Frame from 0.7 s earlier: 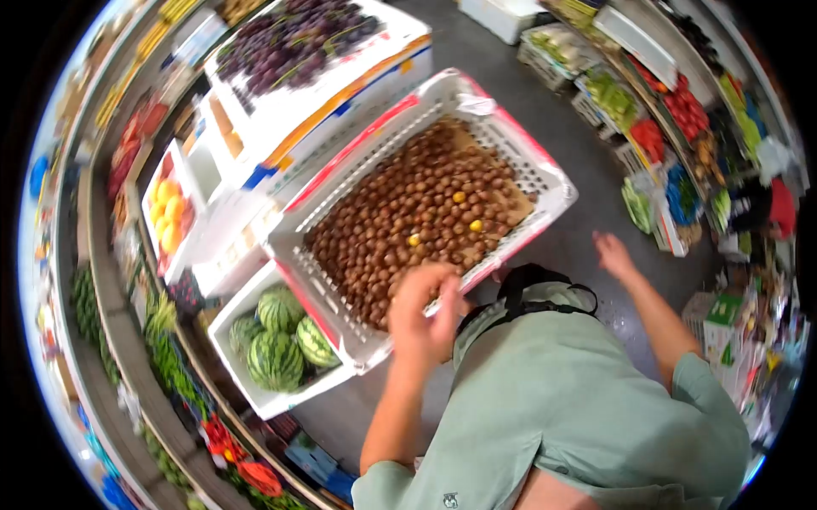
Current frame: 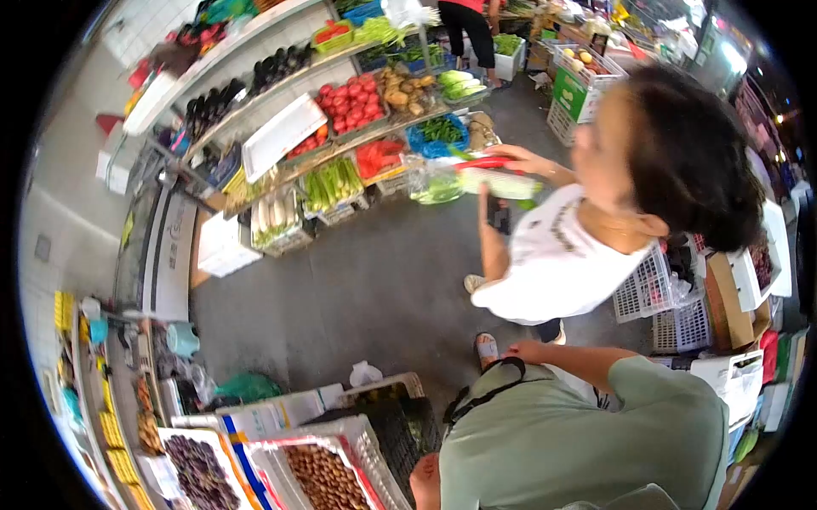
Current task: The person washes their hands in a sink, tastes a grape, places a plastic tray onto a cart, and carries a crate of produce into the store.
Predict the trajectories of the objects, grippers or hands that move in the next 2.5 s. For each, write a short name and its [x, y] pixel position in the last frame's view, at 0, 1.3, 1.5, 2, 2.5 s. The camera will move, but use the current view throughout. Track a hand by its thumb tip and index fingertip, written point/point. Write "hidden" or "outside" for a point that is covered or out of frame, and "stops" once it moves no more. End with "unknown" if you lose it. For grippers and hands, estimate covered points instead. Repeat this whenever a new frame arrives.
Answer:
left hand: [439, 461]/[435, 455] [524, 196]/[523, 210] [555, 150]/[551, 163] [622, 88]/[618, 88] [660, 71]/[652, 68]
right hand: [500, 354]/[508, 354] [642, 235]/[636, 241] [648, 211]/[643, 216] [682, 146]/[682, 152] [698, 134]/[697, 139]

